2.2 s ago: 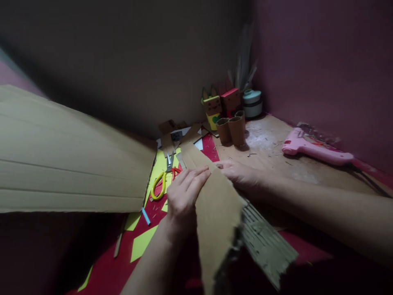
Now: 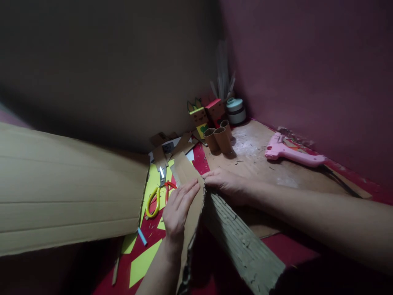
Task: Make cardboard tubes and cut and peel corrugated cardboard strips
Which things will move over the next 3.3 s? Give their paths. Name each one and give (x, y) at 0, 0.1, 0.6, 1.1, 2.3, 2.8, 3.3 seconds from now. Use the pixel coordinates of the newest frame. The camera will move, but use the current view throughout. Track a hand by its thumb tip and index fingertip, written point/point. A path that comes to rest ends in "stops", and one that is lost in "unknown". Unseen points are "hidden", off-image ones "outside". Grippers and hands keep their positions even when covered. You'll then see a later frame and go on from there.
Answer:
right hand: (199, 190)/(198, 189) (200, 196)/(191, 191) (197, 194)/(188, 189) (204, 196)/(197, 189) (206, 197)/(193, 191) (205, 203)/(189, 196) (204, 210)/(185, 207)

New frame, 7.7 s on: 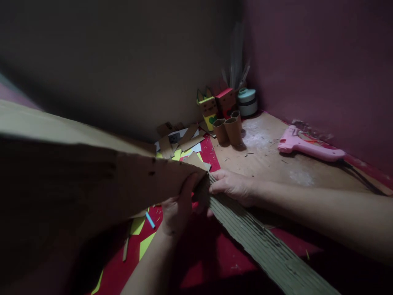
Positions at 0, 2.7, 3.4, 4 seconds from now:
right hand: (212, 196)/(197, 191) (208, 184)/(202, 180) (205, 188)/(191, 179) (204, 190)/(193, 188)

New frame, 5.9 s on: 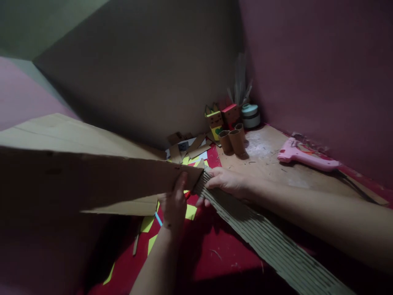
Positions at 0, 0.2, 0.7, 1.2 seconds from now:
corrugated cardboard strip: (200, 180) (198, 183) (208, 187) (207, 186)
left hand: (184, 176)/(184, 173) (182, 175)/(183, 171) (209, 187)/(211, 174) (202, 184)/(206, 176)

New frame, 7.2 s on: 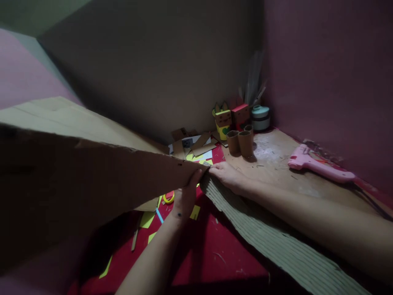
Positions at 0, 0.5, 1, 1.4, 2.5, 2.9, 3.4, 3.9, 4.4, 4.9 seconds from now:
right hand: (209, 173)/(209, 179) (210, 175)/(211, 178) (208, 176)/(211, 177) (207, 177)/(208, 180) (207, 177)/(206, 180) (206, 180)/(205, 179) (207, 183)/(208, 179) (205, 177)/(201, 175) (206, 182)/(206, 180) (203, 183)/(200, 178)

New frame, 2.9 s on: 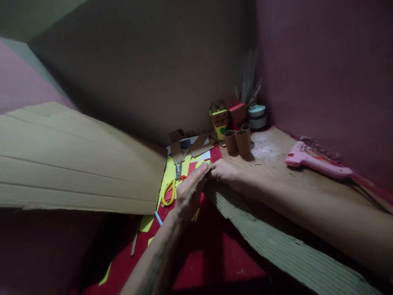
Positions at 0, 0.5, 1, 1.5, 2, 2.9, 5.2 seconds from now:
left hand: (204, 181)/(208, 167) (200, 178)/(205, 168) (202, 177)/(205, 167) (195, 174)/(196, 167) (202, 176)/(207, 167) (199, 173)/(204, 165) unknown

